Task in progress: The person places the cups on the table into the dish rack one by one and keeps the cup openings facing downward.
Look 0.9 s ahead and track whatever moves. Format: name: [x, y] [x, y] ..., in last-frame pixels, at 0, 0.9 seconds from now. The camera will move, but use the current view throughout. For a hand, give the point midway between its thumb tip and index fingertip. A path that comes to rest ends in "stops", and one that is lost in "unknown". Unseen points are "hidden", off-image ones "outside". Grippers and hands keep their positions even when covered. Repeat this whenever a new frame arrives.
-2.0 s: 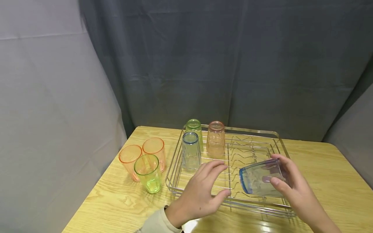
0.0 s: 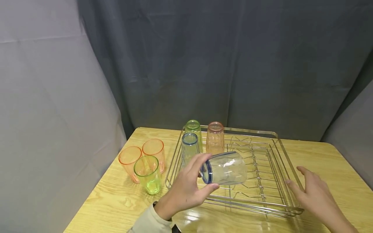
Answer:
short blue transparent cup: [224, 169] [247, 139]
left hand: [221, 168] [244, 132]
right hand: [292, 170] [299, 175]

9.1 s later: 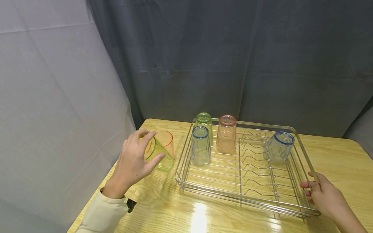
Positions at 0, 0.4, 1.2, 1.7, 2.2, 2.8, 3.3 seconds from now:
tall green transparent cup: [157, 155] [168, 152] [210, 151] [233, 149] [230, 152] [239, 156] [240, 158]
left hand: [167, 144] [173, 140] [211, 135] [230, 132] [230, 135] [235, 137] [227, 138]
right hand: [313, 172] [314, 173] [314, 172] [314, 172] [314, 163] [258, 161] [260, 163]

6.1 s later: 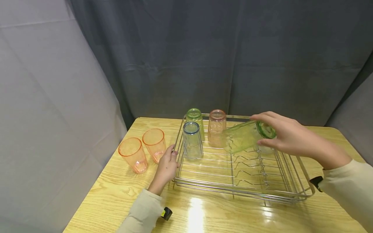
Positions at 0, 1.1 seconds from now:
tall green transparent cup: [248, 135] [221, 141]
right hand: [257, 131] [225, 130]

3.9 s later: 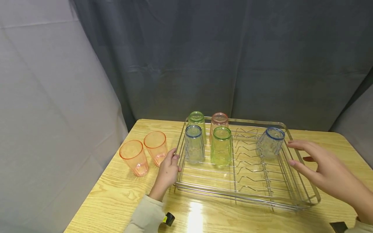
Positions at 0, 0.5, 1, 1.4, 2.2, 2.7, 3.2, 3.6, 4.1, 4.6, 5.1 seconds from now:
left hand: [182, 150] [181, 149] [173, 150] [165, 143] [170, 131] [172, 134] [174, 137] [176, 136] [171, 131] [162, 130] [156, 130]
right hand: [288, 153] [303, 158] [300, 161] [303, 162] stops

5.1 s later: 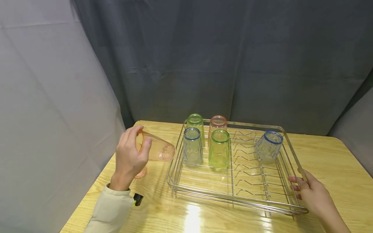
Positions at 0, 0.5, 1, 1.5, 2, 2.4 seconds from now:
tall orange transparent cup: [156, 148] [171, 155] [189, 162] [195, 163] [202, 164] [206, 165]
left hand: [154, 132] [163, 139] [177, 146] [184, 147] [190, 147] [194, 148]

